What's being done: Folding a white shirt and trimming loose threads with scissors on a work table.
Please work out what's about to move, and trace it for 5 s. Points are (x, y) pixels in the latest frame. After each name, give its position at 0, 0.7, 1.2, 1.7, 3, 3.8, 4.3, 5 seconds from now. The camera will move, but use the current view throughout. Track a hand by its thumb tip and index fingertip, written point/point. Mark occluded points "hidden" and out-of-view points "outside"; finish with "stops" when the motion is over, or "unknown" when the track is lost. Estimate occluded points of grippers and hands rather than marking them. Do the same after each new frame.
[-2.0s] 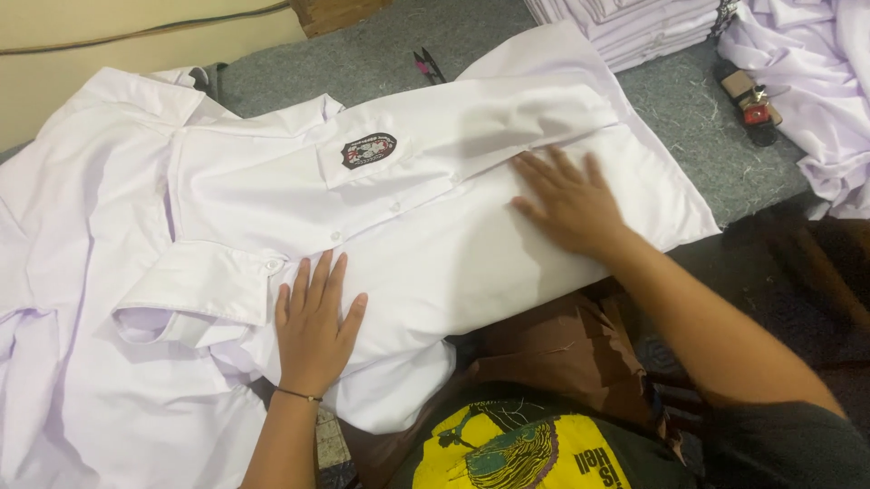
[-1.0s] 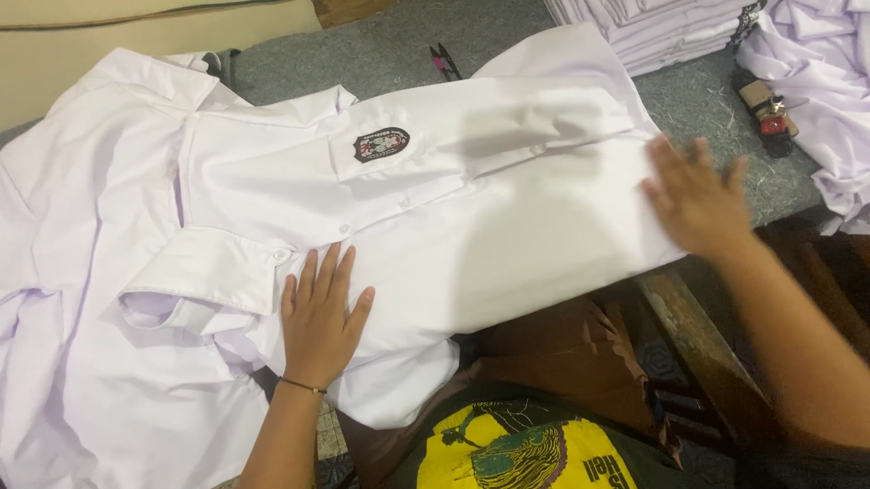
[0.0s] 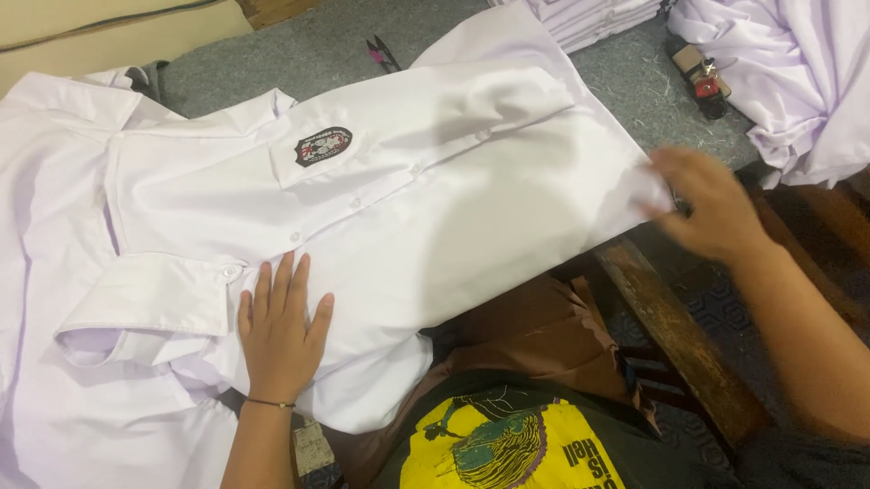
white shirt with pocket badge: (372, 201) (372, 201) (373, 202) (369, 206) (397, 270) (394, 276) stops
left hand: (326, 301)/(306, 259) (325, 302)/(304, 261) (286, 357)/(267, 327) (249, 382)/(262, 353) (134, 264)/(101, 263) (190, 267)/(155, 244) (301, 257)/(279, 229) (302, 259)/(285, 233)
right hand: (651, 203)/(647, 164) (688, 170)/(681, 155) (647, 175)/(671, 184) (653, 172)/(673, 188) (520, 45)/(544, 80) (554, 59)/(543, 31) (343, 261)/(330, 220) (486, 187)/(479, 170)

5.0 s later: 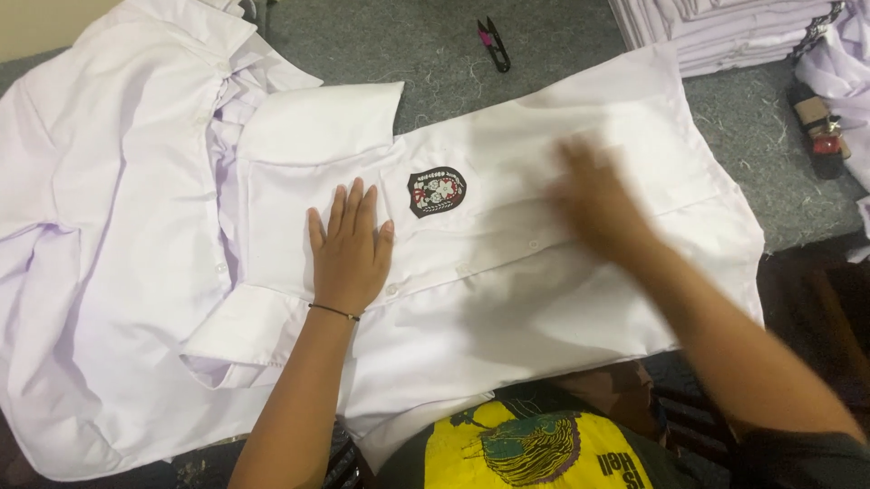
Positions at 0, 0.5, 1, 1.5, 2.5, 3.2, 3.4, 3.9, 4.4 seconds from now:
white shirt with pocket badge: (473, 255) (473, 255) (473, 255) (473, 255) (483, 260) (521, 269) (515, 270) (508, 267) (508, 269)
left hand: (389, 222)/(374, 193) (392, 222)/(376, 193) (449, 266)/(426, 207) (453, 287)/(388, 194) (367, 239)/(323, 185) (318, 277)/(345, 268) (330, 277)/(338, 292) (334, 281)/(339, 277) (314, 309)/(331, 290)
right hand: (576, 193)/(572, 174) (513, 281)/(514, 231) (501, 231)/(496, 236) (454, 118)/(429, 131) (574, 109)/(577, 80) (644, 119)/(666, 137) (518, 126)/(514, 130) (387, 67)/(379, 78) (293, 174)/(290, 204)

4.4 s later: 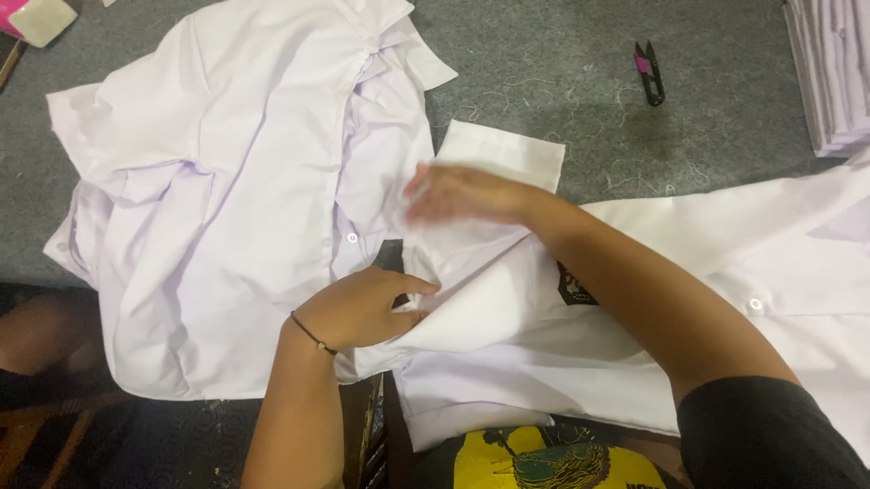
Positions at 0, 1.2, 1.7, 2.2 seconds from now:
left hand: (420, 312)/(433, 294) (420, 314)/(434, 292) (422, 315)/(431, 292) (399, 243)/(431, 227)
right hand: (425, 166)/(407, 192) (499, 146)/(476, 124) (551, 167)/(524, 144) (695, 241)/(691, 212)

